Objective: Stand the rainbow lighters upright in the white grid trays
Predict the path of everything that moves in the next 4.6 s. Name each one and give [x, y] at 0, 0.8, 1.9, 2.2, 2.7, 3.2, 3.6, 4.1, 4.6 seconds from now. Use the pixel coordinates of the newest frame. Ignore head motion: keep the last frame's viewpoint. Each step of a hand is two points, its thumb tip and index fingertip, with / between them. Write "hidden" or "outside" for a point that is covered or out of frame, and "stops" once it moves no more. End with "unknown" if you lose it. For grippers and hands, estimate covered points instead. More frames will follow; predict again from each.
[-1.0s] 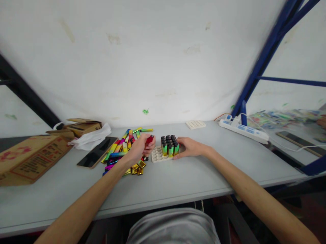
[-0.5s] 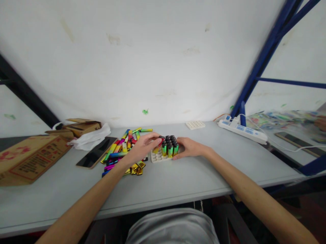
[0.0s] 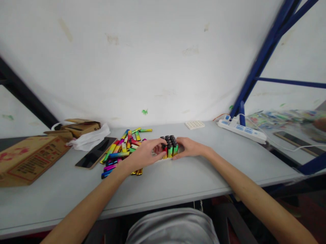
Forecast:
green-gold lighter: [146, 130] [149, 130] [152, 145] [147, 140] [148, 138] [149, 137] [150, 137] [159, 139] [161, 142]
left hand: [166, 153]/[168, 147] [148, 131]/[148, 131] [155, 131]/[156, 143] [151, 128]/[152, 139] [156, 134]/[150, 143] unknown

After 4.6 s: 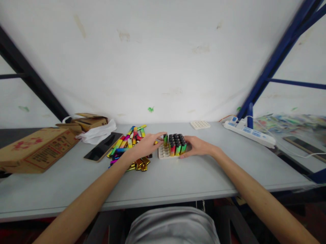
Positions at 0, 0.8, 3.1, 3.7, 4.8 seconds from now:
magenta-gold lighter: hidden [155, 141] [152, 133] [158, 133] [166, 143]
left hand: [163, 140]/[167, 133] [152, 139]/[155, 141] [160, 132]/[155, 140] [165, 133]/[159, 134] [160, 135]/[160, 131]

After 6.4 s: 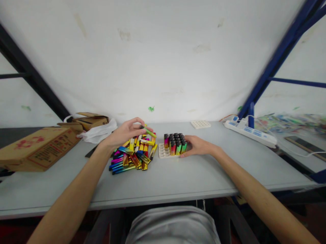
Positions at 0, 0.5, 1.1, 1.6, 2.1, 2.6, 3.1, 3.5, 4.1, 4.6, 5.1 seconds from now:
green-gold lighter: [150, 133] [154, 130] [153, 135] [157, 135] [159, 137] [166, 142] stops
left hand: [147, 131]/[145, 129] [160, 129]/[159, 133] [159, 134]/[152, 142] [163, 132]/[160, 135] [162, 131]/[160, 138] [167, 141]/[168, 139] [167, 146]/[170, 140] [153, 135]/[154, 135] [152, 136]/[151, 134] [159, 130]/[158, 136] [154, 127]/[151, 138]

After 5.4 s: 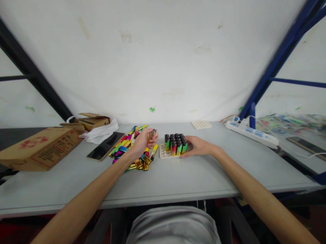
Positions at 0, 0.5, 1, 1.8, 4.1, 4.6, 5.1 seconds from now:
silver-gold lighter: [152, 135] [161, 139] [167, 146] stops
silver-gold lighter: hidden hidden hidden [141, 129] [157, 139] [158, 136] [164, 145]
left hand: [155, 130]/[152, 138] [164, 135]/[165, 139] [168, 144]/[169, 142] [144, 130]/[145, 130] [163, 139]/[156, 147] [165, 136]/[159, 144] [168, 141]/[169, 141]

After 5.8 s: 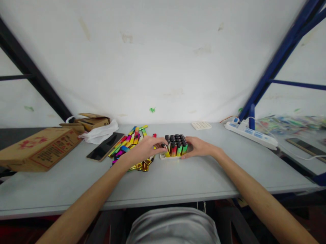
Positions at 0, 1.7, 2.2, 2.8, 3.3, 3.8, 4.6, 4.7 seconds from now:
blue-gold lighter: hidden [139, 122] [154, 136] [160, 133] [162, 140] stops
red-gold lighter: [154, 139] [154, 139] [154, 139] [154, 139] [154, 139] [154, 139] [152, 128] [151, 128]
left hand: [167, 151]/[167, 148] [143, 123]/[142, 123] [156, 130]/[154, 141] [162, 134]/[162, 136] [163, 142]/[164, 137] [153, 136]/[154, 133] [156, 130]/[155, 128] [155, 128]/[154, 129]

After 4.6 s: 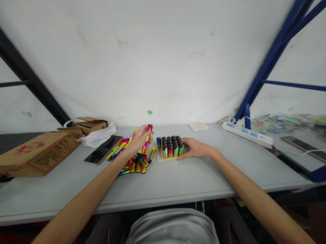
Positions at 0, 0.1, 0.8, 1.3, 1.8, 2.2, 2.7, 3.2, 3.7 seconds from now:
red-gold lighter: [149, 130] [148, 130] [148, 137] [154, 136] [159, 144] stops
silver-gold lighter: [151, 155] [151, 155] [151, 155] [151, 155] [151, 155] [151, 155] [151, 155] [153, 152] [150, 132]
left hand: [154, 131]/[153, 130] [153, 130]/[151, 131] [151, 133]/[149, 141] [157, 133]/[156, 137] [161, 145]/[162, 143] [160, 146]/[160, 144] [156, 142]/[151, 138] [157, 149]/[158, 146] [152, 131]/[147, 133]

